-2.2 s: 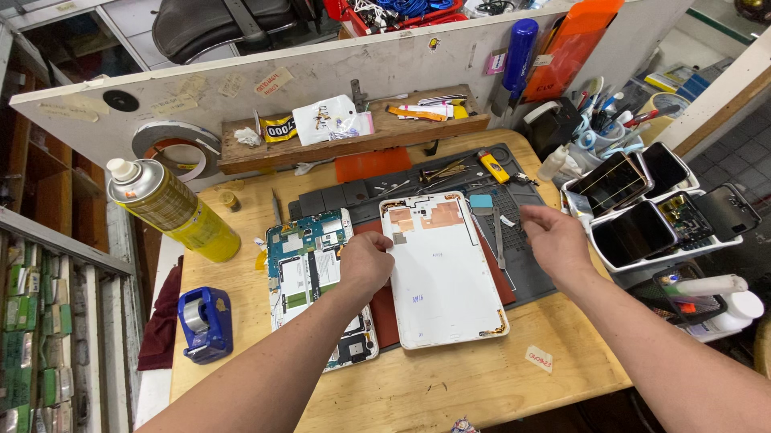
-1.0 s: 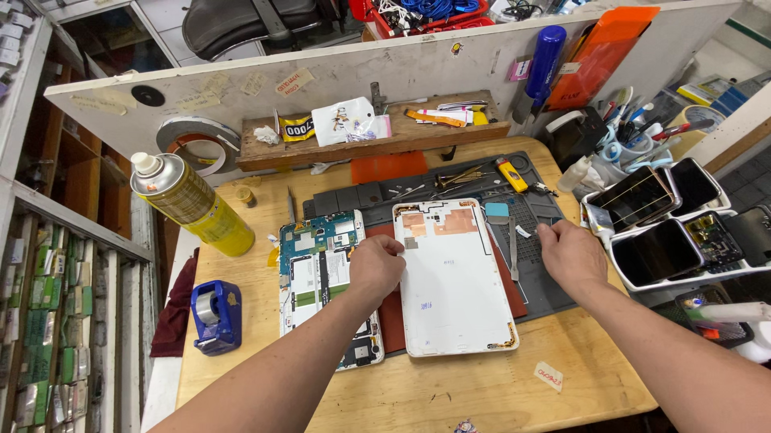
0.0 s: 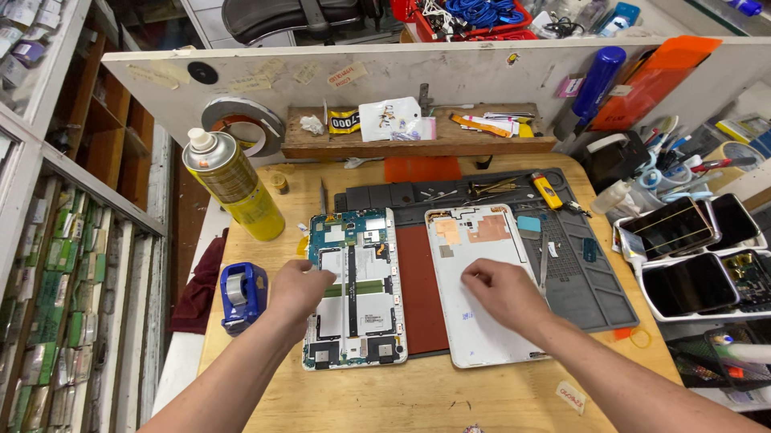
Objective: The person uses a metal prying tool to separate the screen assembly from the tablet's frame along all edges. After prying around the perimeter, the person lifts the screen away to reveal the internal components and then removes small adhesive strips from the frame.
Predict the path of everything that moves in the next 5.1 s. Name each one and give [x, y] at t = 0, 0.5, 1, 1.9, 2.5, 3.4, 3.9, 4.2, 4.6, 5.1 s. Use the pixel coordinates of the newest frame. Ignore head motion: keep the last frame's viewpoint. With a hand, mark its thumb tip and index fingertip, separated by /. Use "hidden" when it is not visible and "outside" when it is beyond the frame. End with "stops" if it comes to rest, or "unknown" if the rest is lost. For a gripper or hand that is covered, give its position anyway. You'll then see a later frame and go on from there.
opened tablet with exposed battery and circuit board: [353, 286] [350, 288] [382, 278] [428, 277] [437, 275] [433, 280] [412, 247] [411, 247] [418, 254] [418, 257]
left hand: [332, 276]/[312, 265] [321, 263]/[323, 265] [346, 258]/[352, 254] [401, 254]/[408, 256] [396, 248]/[403, 242] [372, 222]/[387, 226] [335, 219]/[352, 214] [335, 227]/[350, 225] [342, 241]/[355, 241] [345, 247]/[355, 248]
right hand: [466, 281]/[466, 279] [405, 299]/[402, 295] [435, 251]/[424, 259] [455, 261]/[452, 252] [463, 258]/[459, 250] [458, 262]/[454, 246] [501, 245]/[485, 250] [491, 256]/[483, 251] stops

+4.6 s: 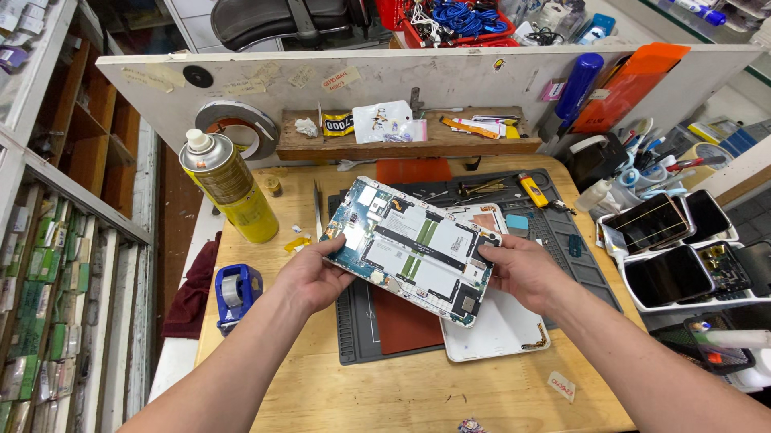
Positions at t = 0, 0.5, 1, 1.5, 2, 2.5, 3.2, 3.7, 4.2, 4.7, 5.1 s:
white tablet back cover: [496, 303] [496, 303] [496, 303] [496, 303] [486, 279] [596, 268] [487, 263] [341, 287] [298, 304] [291, 273] [283, 272]
opened tablet with exposed battery and circuit board: [412, 248] [412, 251] [413, 251] [411, 270] [378, 281] [399, 278] [419, 284] [441, 276] stops
yellow spray can: [230, 188] [230, 188] [230, 188] [230, 188] [230, 188] [230, 188] [230, 188] [230, 188] [227, 178] [245, 138] [248, 141]
blue tape dispenser: [237, 296] [237, 296] [237, 296] [237, 296] [237, 296] [237, 296] [237, 296] [244, 289] [235, 285] [235, 285] [226, 284]
left hand: [338, 235]/[350, 235] [341, 241]/[350, 243] [341, 242]/[350, 243] [346, 259]/[356, 265] [311, 275]/[324, 275] [337, 277]/[350, 275] [363, 286]/[346, 303] [258, 274]/[219, 248] [270, 221]/[231, 192] [278, 183]/[244, 161] [241, 272]/[219, 251]
right hand: [482, 246]/[476, 245] [484, 243]/[477, 245] [490, 241]/[480, 241] [489, 252]/[481, 253] [522, 259]/[525, 256] [638, 248]/[641, 245] [520, 232]/[517, 229] [375, 247]/[367, 249] [345, 276]/[348, 276] [337, 250]/[339, 245] [332, 254]/[338, 230]

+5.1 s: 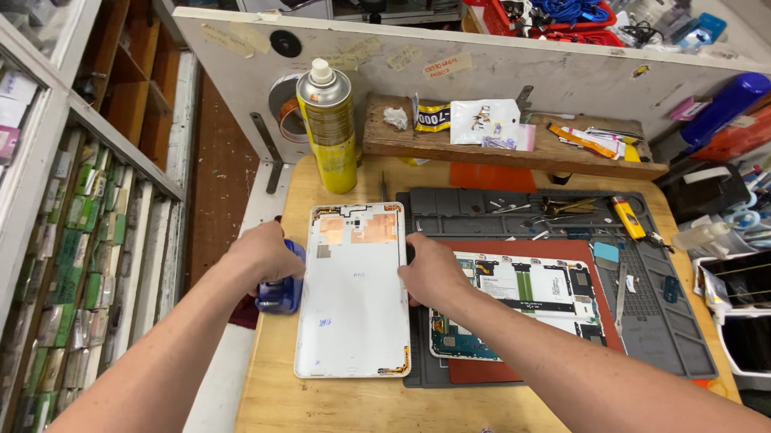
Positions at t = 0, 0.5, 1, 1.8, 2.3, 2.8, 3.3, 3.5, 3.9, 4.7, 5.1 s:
white tablet back cover: [354, 287] [322, 283] stops
blue tape dispenser: [281, 281] [335, 245] [406, 200] [387, 179] stops
metal tweezers: [384, 189] [384, 189] [384, 189] [377, 200] [373, 207] [382, 223] [409, 257] [390, 272] [427, 293] [439, 282] [443, 278]
left hand: [302, 275]/[276, 244] [350, 229]/[326, 223] [420, 183]/[398, 193] [383, 206]/[373, 208] [349, 217]/[342, 213] [360, 242]/[345, 242] [414, 255]/[403, 265] [397, 264]/[389, 276] [426, 277]/[428, 281] [431, 263]/[438, 271] [434, 260]/[443, 271]
right hand: [404, 271]/[408, 241] [378, 247]/[374, 239] [408, 220]/[414, 205] [391, 180]/[398, 192] [384, 240]/[394, 229] [406, 243]/[407, 251] [540, 279]/[539, 280] [597, 293]/[595, 294] [573, 297]/[577, 291] [575, 293]/[581, 282] [578, 291]/[582, 279]

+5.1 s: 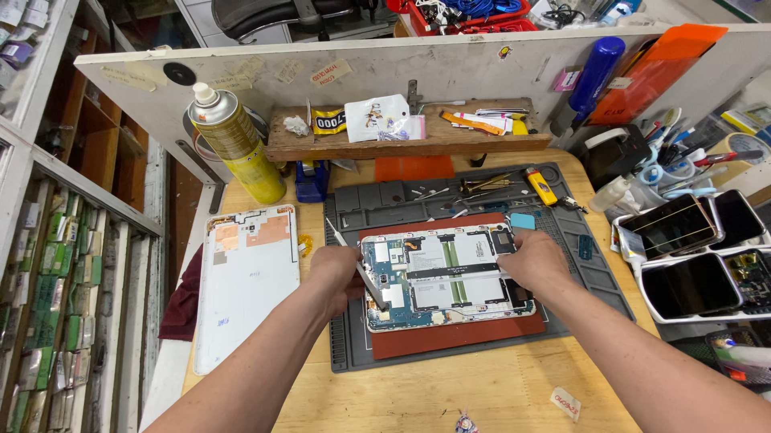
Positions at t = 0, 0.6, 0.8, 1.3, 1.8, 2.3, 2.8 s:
left hand: [355, 250]/[366, 260] [364, 247]/[372, 255] [363, 247]/[368, 254] [348, 266]/[336, 261] [352, 270]/[336, 262] [356, 268]/[339, 265] [357, 269]/[341, 266]
right hand: [501, 261]/[507, 249] [480, 256]/[505, 232] [486, 250]/[504, 241] [486, 194]/[489, 178] [477, 182]/[474, 179] [484, 189]/[487, 178] [485, 184]/[486, 175]

